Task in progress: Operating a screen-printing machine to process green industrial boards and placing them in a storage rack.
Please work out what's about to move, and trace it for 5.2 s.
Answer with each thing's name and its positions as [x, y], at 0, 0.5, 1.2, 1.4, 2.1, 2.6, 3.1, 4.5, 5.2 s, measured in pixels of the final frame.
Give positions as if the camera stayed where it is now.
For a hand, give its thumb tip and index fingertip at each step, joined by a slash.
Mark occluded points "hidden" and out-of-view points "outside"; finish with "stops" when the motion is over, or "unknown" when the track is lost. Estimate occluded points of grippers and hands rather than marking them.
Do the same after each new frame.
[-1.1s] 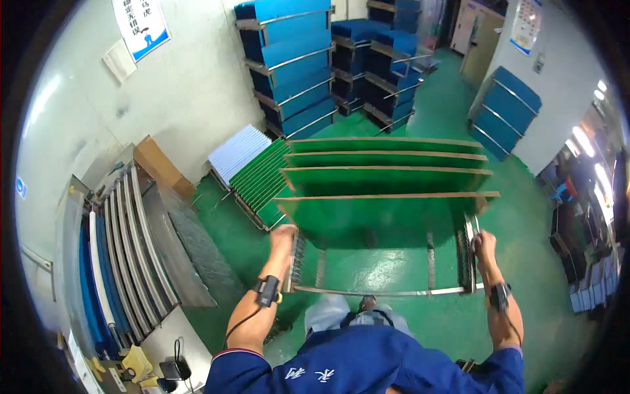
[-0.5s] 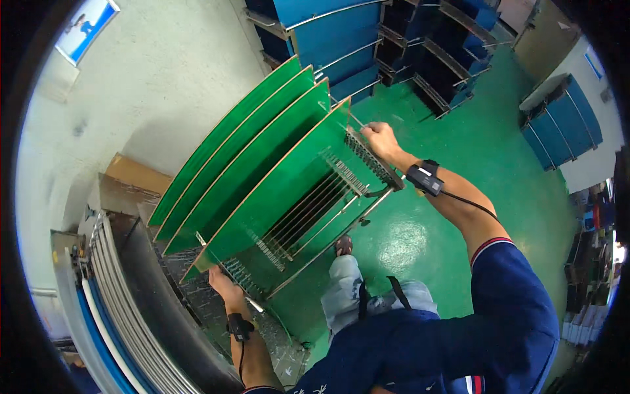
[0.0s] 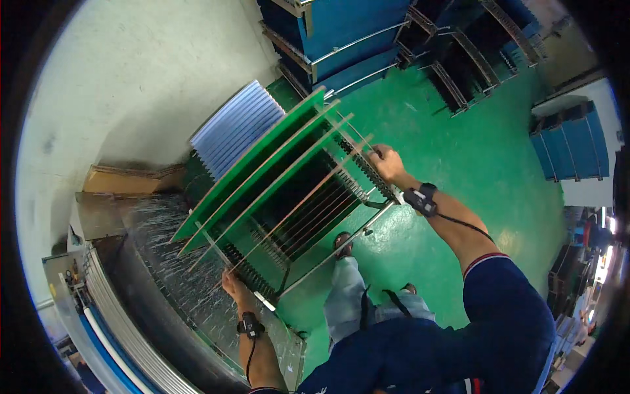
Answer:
metal rack holding green boards: [283, 197] [280, 217] [280, 217] [280, 217] hidden hidden hidden hidden hidden
left hand: [223, 270]/[232, 274] [286, 321]/[281, 320] [373, 382]/[375, 383] [373, 383]/[376, 380] outside outside outside outside outside
right hand: [373, 152]/[375, 149] [445, 232]/[444, 231] [414, 269]/[416, 269] [400, 278]/[400, 278] outside outside outside outside outside

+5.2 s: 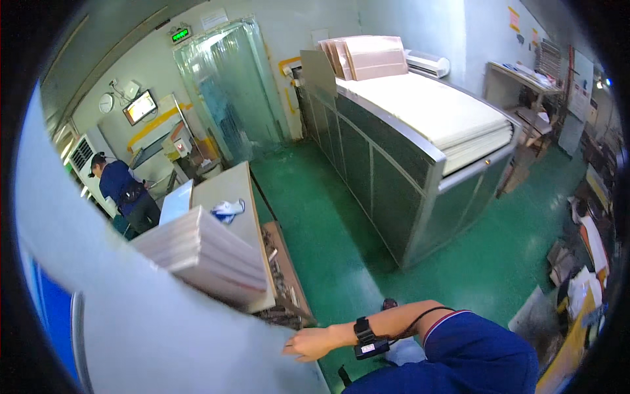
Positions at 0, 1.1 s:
left hand: [314, 364]/[312, 355] [271, 164]/[270, 162]
right hand: [299, 360]/[286, 350] [313, 152]/[317, 153]

